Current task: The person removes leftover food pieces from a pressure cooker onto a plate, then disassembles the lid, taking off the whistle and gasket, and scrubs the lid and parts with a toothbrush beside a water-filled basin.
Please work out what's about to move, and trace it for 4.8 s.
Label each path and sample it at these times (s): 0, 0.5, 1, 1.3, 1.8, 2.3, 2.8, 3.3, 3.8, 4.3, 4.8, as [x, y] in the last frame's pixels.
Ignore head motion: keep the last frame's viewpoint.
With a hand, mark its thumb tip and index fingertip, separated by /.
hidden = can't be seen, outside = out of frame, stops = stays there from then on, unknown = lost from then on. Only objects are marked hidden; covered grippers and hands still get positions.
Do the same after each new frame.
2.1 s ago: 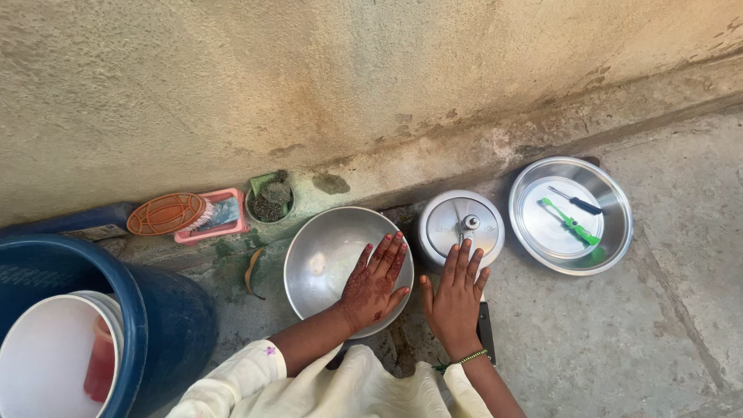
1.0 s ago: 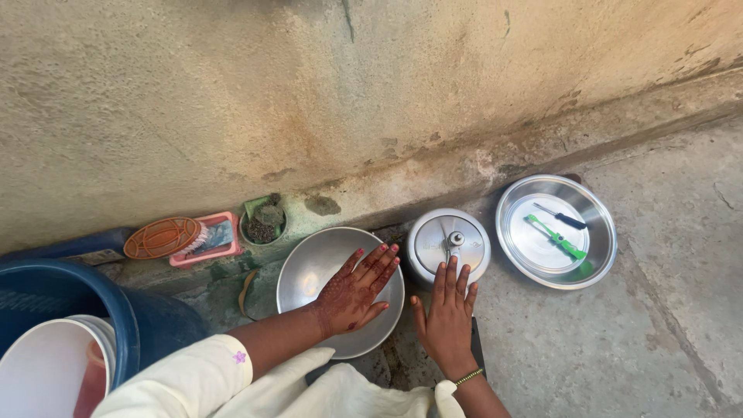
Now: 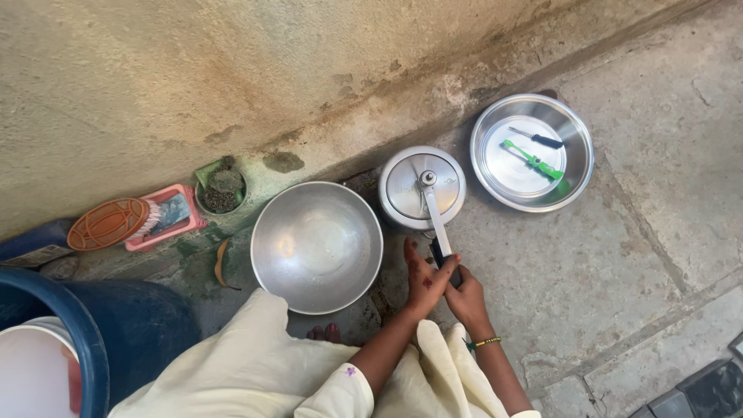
pressure cooker pot: [421, 192] [423, 186] [422, 180] [419, 178] stops
pressure cooker lid: [423, 186] [424, 181] [424, 173] stops
left hand: [458, 257]/[410, 238] [458, 253]/[448, 251] [459, 243]/[452, 248] [457, 245]/[446, 250] [453, 255]/[449, 261] [449, 256]/[441, 266] [448, 257]/[442, 268] [449, 255]/[444, 265] [454, 262]/[438, 259] [450, 272]/[428, 255] [450, 272]/[424, 249]
right hand: [443, 277]/[451, 266] [441, 268]/[451, 269] [449, 270]/[451, 262] [452, 267]/[449, 265] [459, 270]/[455, 273] [461, 277]/[456, 291] [455, 278]/[452, 290] [455, 279]/[447, 290] [490, 234]/[487, 234] [522, 191]/[509, 197] [517, 216]/[520, 214]

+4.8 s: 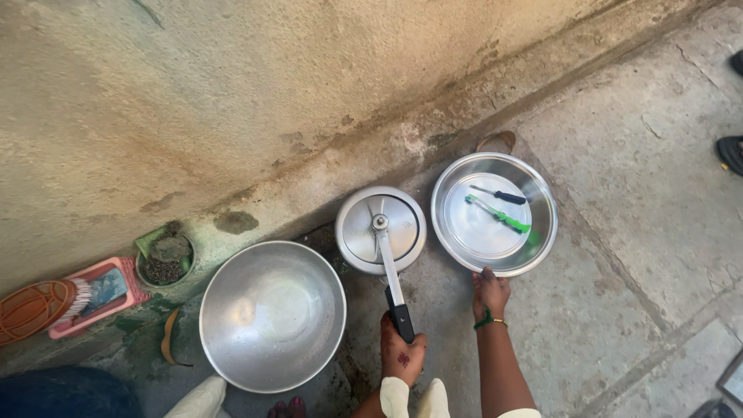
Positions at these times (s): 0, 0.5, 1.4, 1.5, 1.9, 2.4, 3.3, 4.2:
pressure cooker pot: [381, 232] [383, 236] [387, 254] stops
pressure cooker lid: [381, 229] [384, 232] [388, 245] stops
deep steel plate: [495, 215] [489, 266] [486, 268] [490, 275] stops
green toothbrush: [499, 216] [499, 216] [499, 216] [499, 216] [487, 267] [482, 268] [439, 340] [426, 349]
black-handled screwdriver: [500, 195] [500, 195] [500, 195] [500, 195] [497, 249] hidden hidden [433, 348]
left hand: [420, 338]/[393, 312] [419, 339]/[397, 314] [412, 337]/[398, 300] [411, 338]/[401, 301] [410, 335]/[403, 298] [411, 330]/[403, 293] [413, 331]/[395, 291] [412, 334]/[390, 292]
right hand: [488, 263]/[491, 262] [476, 322]/[479, 321] [475, 327]/[503, 329] [480, 311]/[504, 304] [484, 274]/[501, 251] [478, 276]/[488, 268] [435, 343]/[449, 334] [425, 351]/[443, 338]

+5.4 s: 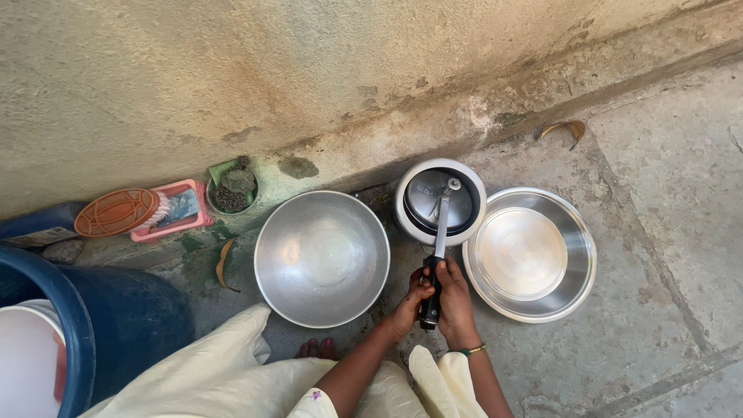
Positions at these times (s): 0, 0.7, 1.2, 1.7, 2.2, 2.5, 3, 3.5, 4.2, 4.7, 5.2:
pressure cooker lid: [440, 199] [433, 195] [436, 197] [436, 196] [439, 201] [441, 200] [511, 148] [504, 156] [498, 159] [499, 181] [499, 183]
left hand: [430, 289]/[430, 268] [403, 265]/[392, 265] [390, 264]/[378, 264] [388, 262]/[375, 264] [386, 263]/[376, 262] [387, 262]/[376, 261] [390, 260]/[377, 262] [390, 264]/[378, 267] stops
right hand: [442, 262]/[435, 252] [470, 263]/[457, 256] [489, 264]/[470, 259] [489, 262]/[467, 258] [501, 270]/[477, 266] [502, 275]/[474, 268] [531, 233]/[509, 225] [493, 209]/[489, 210] [485, 212]/[480, 212] [475, 225]/[482, 224] [465, 232]/[482, 224]

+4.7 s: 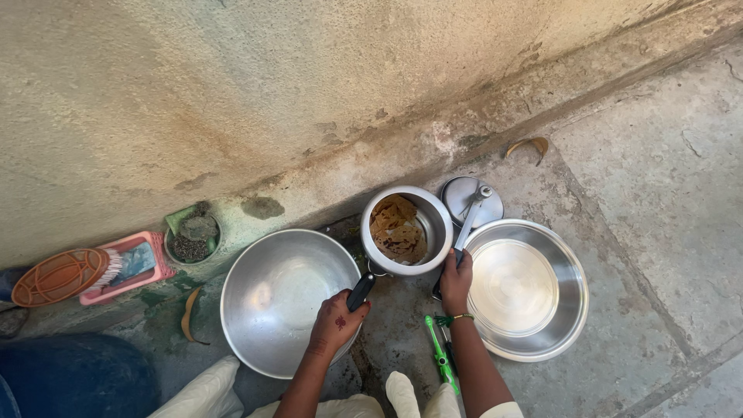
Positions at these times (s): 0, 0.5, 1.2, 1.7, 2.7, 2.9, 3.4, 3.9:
pressure cooker pot: [406, 231] [407, 231] [406, 234] [407, 239] [412, 254] stops
large charred flatbread piece: [398, 231] [398, 231] [398, 231] [398, 231] [401, 251] [402, 254] [403, 261] [404, 261]
left hand: [368, 303]/[357, 308] [368, 304]/[356, 308] [375, 322]/[362, 320] [386, 318]/[371, 313] [389, 326]/[380, 308] [394, 333]/[377, 306] [392, 338]/[376, 310] [388, 332]/[376, 309]
right hand: [452, 251]/[459, 248] [443, 259]/[460, 248] [432, 287]/[460, 266] [444, 295]/[449, 285] [413, 255]/[414, 236] [412, 254]/[421, 227] [420, 253]/[424, 243] [417, 266]/[424, 260]

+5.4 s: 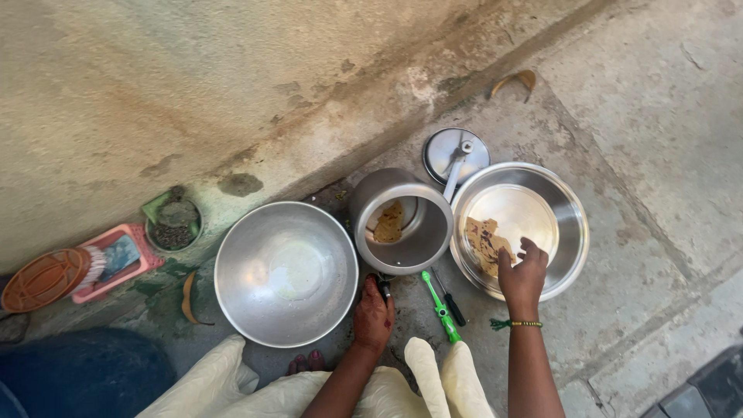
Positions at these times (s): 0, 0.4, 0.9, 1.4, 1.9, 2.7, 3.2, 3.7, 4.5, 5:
smaller flatbread piece: [388, 222] [388, 222] [386, 230] [401, 226] [504, 252] [484, 242] [417, 220] [366, 204] [377, 224] [381, 224]
right hand: [503, 248]/[525, 237] [398, 239]/[400, 220] [392, 230]/[400, 202] [408, 235]/[411, 220] [511, 249]/[515, 245] [478, 237]/[481, 225] [384, 215]/[384, 187] [376, 213]/[377, 190] [374, 223]/[382, 193] [381, 239]/[380, 204]

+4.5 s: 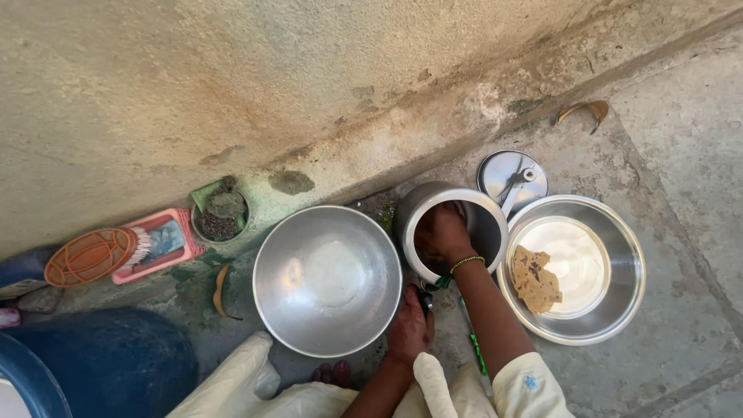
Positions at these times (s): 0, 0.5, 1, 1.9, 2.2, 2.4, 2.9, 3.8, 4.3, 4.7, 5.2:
smaller flatbread piece: [424, 236] [428, 237] [428, 230] [427, 238] [427, 239] [426, 238] [427, 244] [552, 299] [554, 292] [556, 287] [556, 287]
right hand: [421, 235]/[434, 206] [427, 253]/[430, 217] [420, 254]/[442, 209] [419, 259]/[426, 219] [423, 260]/[428, 222] [423, 257]/[428, 225] [443, 243]/[435, 227] [551, 298]/[557, 281] [522, 252]/[529, 240] [438, 247]/[436, 245] [431, 230]/[436, 229]

